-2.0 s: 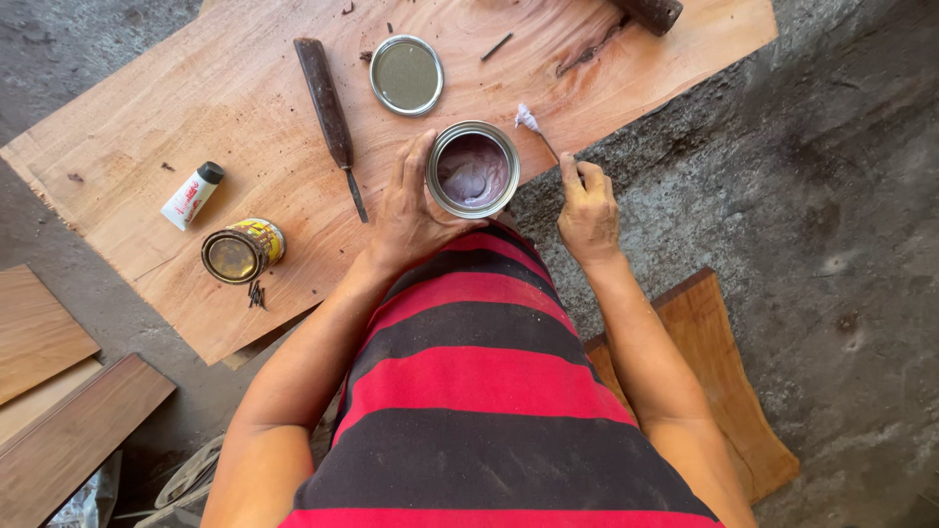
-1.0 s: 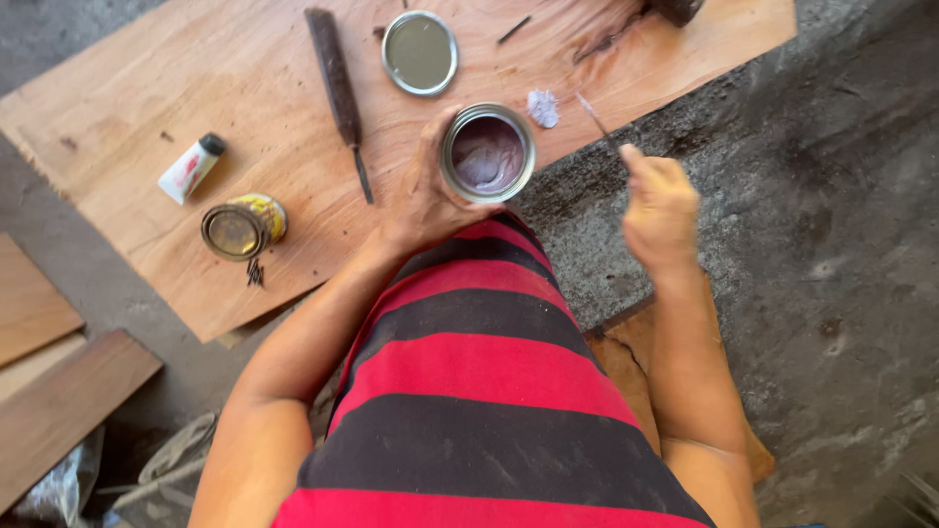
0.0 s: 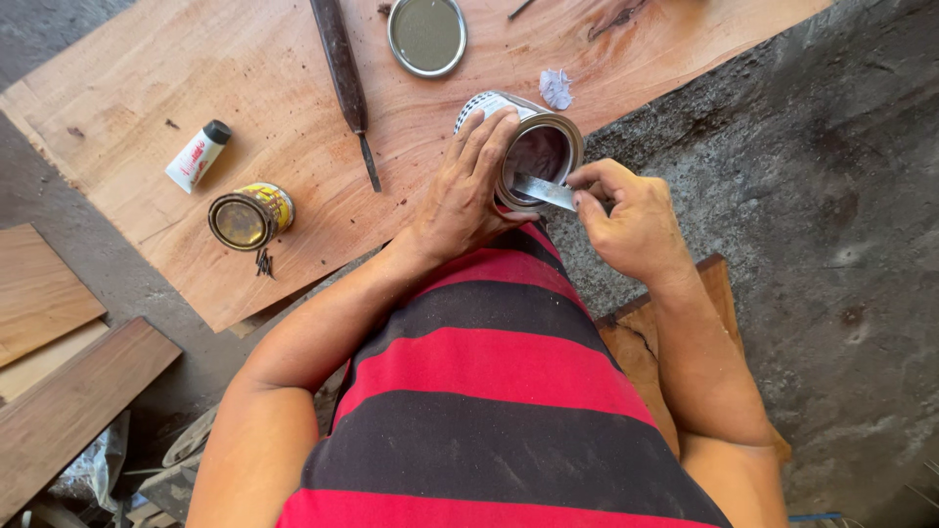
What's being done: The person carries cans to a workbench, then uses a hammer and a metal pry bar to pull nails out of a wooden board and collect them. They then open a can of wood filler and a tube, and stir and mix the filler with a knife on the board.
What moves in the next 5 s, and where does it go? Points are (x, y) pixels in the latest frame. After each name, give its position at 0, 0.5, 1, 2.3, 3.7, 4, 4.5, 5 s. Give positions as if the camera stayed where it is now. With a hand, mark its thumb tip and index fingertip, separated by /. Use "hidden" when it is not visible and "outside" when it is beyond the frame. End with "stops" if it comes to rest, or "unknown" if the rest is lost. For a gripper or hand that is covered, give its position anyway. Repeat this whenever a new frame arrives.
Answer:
large red and white filler can: (521, 150) (497, 141) (505, 134) (495, 147) (512, 153) (515, 153) (503, 139) (518, 120)
metal knife: (555, 194) (556, 168) (604, 169) (602, 129) (562, 189) (553, 208) (563, 177) (609, 154)
left hand: (536, 217)/(512, 115) (516, 201)/(458, 95) (525, 197)/(465, 94) (512, 208)/(449, 109) (516, 228)/(523, 136) (521, 229)/(524, 135) (516, 201)/(472, 93) (540, 184)/(484, 72)
right hand: (579, 195)/(573, 180) (591, 190)/(590, 178) (647, 193)/(646, 177) (607, 159)/(617, 115) (604, 198)/(590, 195) (571, 198)/(572, 189) (597, 188)/(598, 179) (651, 169)/(651, 159)

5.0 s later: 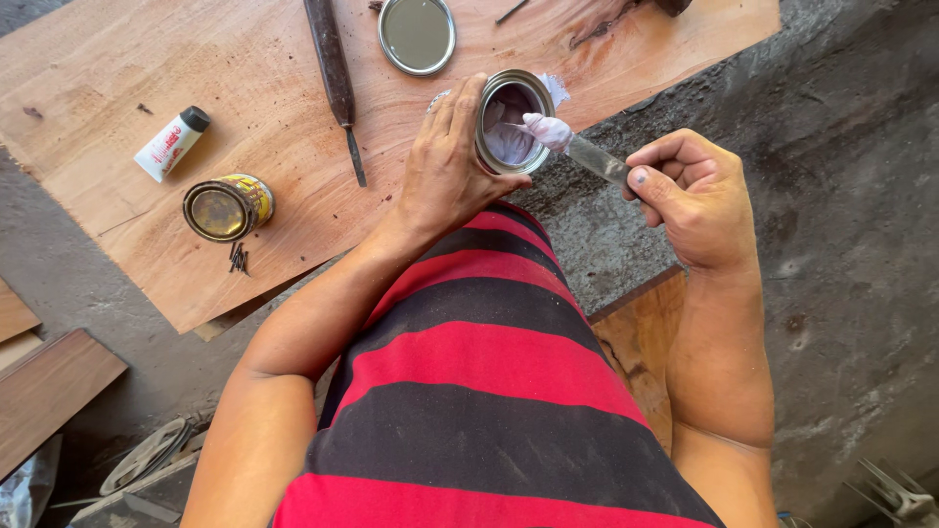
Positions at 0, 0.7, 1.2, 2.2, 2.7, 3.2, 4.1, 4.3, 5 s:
large red and white filler can: (506, 122) (507, 117) (510, 118) (471, 140) (385, 108) (183, 5) (225, 23) stops
metal knife: (594, 157) (607, 159) (612, 159) (566, 122) (574, 103) (614, 140) (590, 154) (599, 175) (589, 167)
white tube with black cap: (172, 142) (172, 142) (172, 142) (172, 142) (172, 142) (172, 142) (172, 142) (174, 143) (76, 130)
left hand: (526, 185)/(475, 73) (528, 177)/(474, 67) (538, 178)/(489, 66) (488, 212)/(422, 104) (443, 163)/(331, 58) (211, 12)/outside (155, 184)/(109, 143) (163, 187)/(128, 148) (102, 177)/(63, 154)
right hand: (634, 171)/(634, 162) (647, 170)/(645, 158) (652, 172)/(649, 160) (581, 157)/(577, 126) (584, 152)/(589, 118) (606, 155)/(620, 129) (577, 189)/(602, 157) (597, 212)/(607, 184) (615, 196)/(614, 168)

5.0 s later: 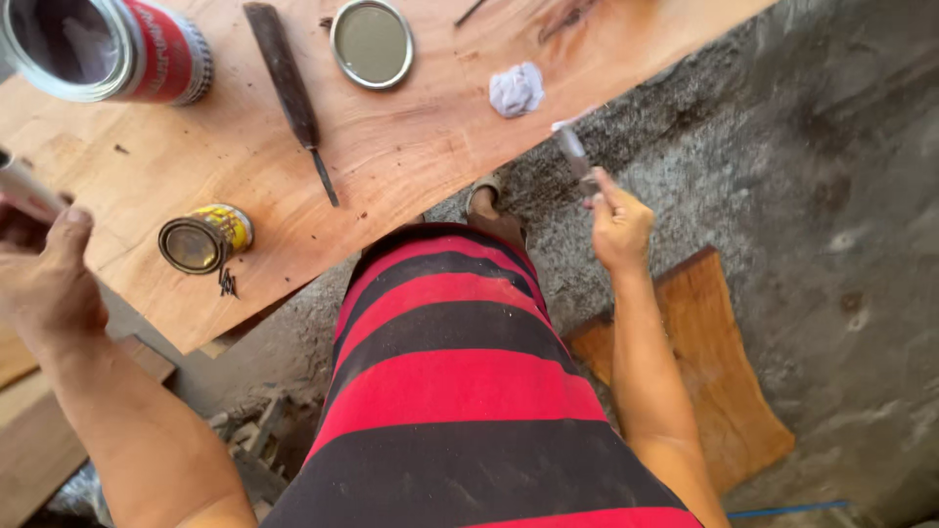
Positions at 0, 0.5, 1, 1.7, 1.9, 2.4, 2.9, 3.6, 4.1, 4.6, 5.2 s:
metal knife: (580, 161) (587, 155) (578, 154) (576, 114) (610, 127) (575, 158) (564, 176) (593, 153) (576, 161) (614, 118) (527, 115)
white tube with black cap: (26, 188) (311, 164) (384, 173) (407, 173) (406, 169) (408, 154) (290, 131) (192, 145) (179, 167) stops
small yellow can: (207, 238) (207, 238) (207, 238) (207, 238) (207, 238) (207, 238) (207, 238) (207, 238) (211, 235) (352, 174) (430, 156)
small round can lid: (191, 245) (191, 245) (191, 245) (191, 245) (191, 245) (191, 245) (191, 245) (191, 244) (191, 243) (330, 186) (418, 166)
left hand: (85, 218)/(46, 201) (346, 207)/(325, 174) (403, 212)/(384, 184) (421, 202)/(402, 176) (421, 198)/(400, 169) (416, 183)/(400, 157) (306, 170)/(280, 142) (200, 171)/(185, 167) (239, 262)/(165, 221) (376, 202)/(335, 141) (431, 193)/(426, 124)
right hand: (610, 190)/(606, 160) (611, 189)/(603, 160) (607, 189)/(602, 159) (601, 162)/(590, 129) (612, 168)/(617, 121) (579, 188)/(567, 176) (593, 189)/(590, 159) (590, 193)/(594, 165) (607, 191)/(605, 163) (618, 154)/(613, 129) (482, 139)/(489, 125)

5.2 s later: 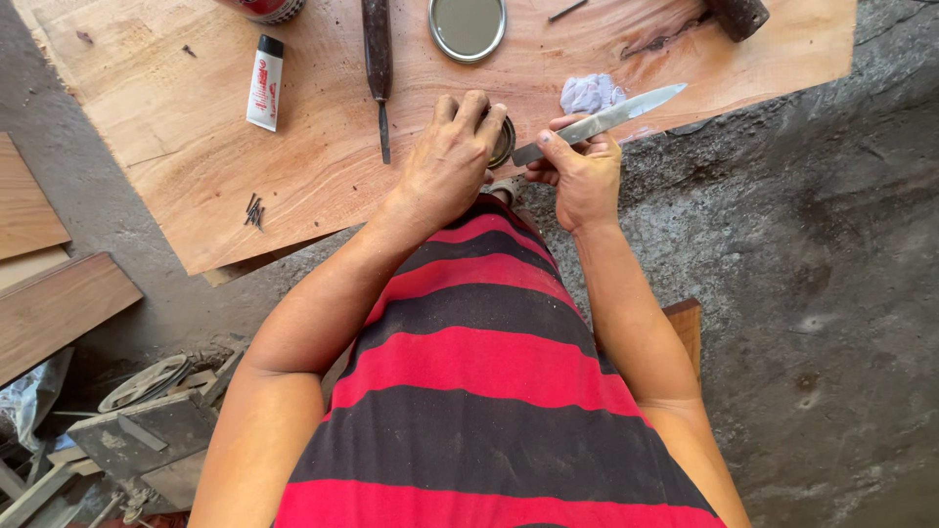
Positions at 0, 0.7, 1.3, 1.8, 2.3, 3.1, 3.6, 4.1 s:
metal knife: (594, 125) (589, 131) (614, 146) (573, 146) (550, 151) (533, 162) (557, 167) (546, 177)
small yellow can: (496, 139) (501, 139) (503, 131) (518, 125) (530, 151) stops
small round can lid: (497, 142) (504, 142) (324, 172) (305, 186) stops
left hand: (483, 176)/(501, 108) (491, 166)/(505, 112) (307, 155)/(334, 160) (524, 169)/(499, 90) (525, 183)/(523, 121) (515, 182)/(511, 116) (513, 177)/(522, 129) (512, 173)/(527, 132)
right hand: (546, 137)/(555, 126) (531, 147)/(539, 136) (615, 188)/(612, 163) (618, 169)/(606, 148) (569, 178)/(573, 171) (553, 190)/(558, 184) (581, 188)/(582, 191) (569, 183)/(567, 176)

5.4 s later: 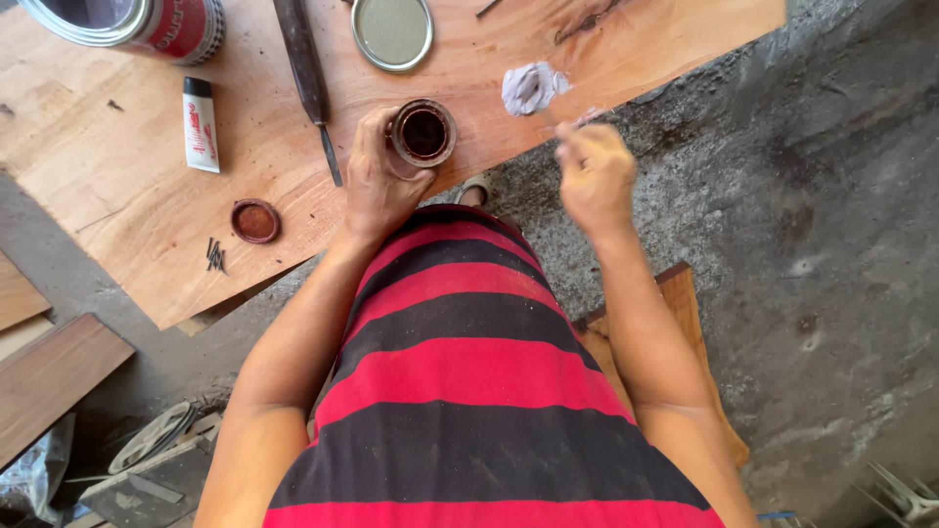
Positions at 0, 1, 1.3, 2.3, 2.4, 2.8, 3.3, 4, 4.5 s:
metal knife: (550, 120) (533, 131) (525, 145) (568, 87) (540, 118) (565, 99) (526, 123) (549, 134) (550, 96)
small yellow can: (421, 133) (423, 137) (424, 134) (420, 137) (419, 139) (426, 133) (426, 133) (415, 134) (405, 122)
left hand: (429, 161)/(399, 110) (434, 160)/(403, 111) (433, 158)/(407, 109) (428, 163)/(401, 108) (429, 166)/(402, 109) (436, 57)/(435, 43) (454, 0)/outside (422, 163)/(397, 101) (414, 143)/(383, 84)
right hand: (574, 145)/(572, 125) (571, 136)/(563, 118) (565, 153)/(560, 148) (580, 127)/(571, 116) (577, 138)/(565, 125) (574, 134)/(567, 116) (563, 148)/(556, 129) (565, 145)/(561, 137) (570, 129)/(562, 107)

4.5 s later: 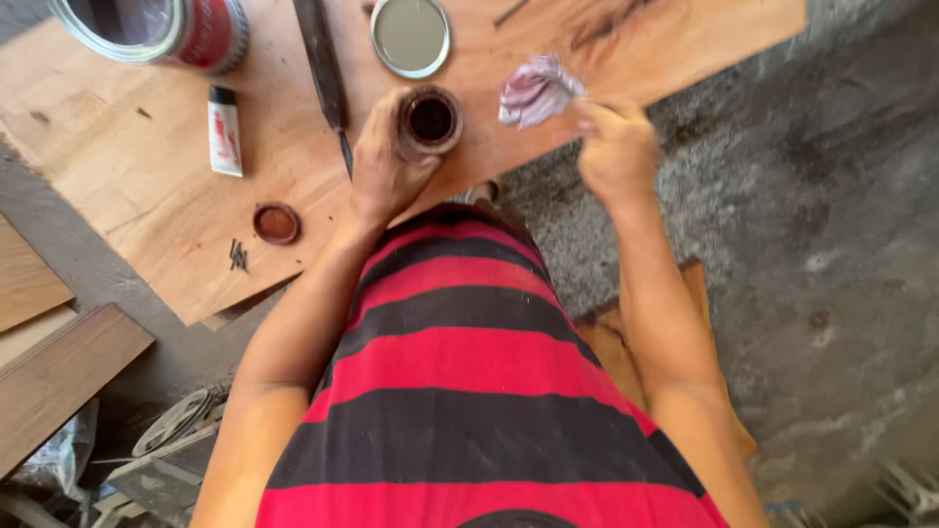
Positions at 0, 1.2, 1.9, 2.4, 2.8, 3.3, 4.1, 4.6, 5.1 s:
metal knife: (569, 94) (577, 78) (579, 90) (530, 145) (579, 103) (590, 119) (579, 87) (593, 98) (523, 147)
right hand: (588, 126)/(582, 105) (597, 107)/(588, 87) (582, 126)/(581, 107) (567, 163)/(560, 142) (590, 152)/(585, 127) (605, 151)/(599, 129) (602, 130)/(590, 108) (600, 125)/(598, 101) (546, 165)/(542, 142)

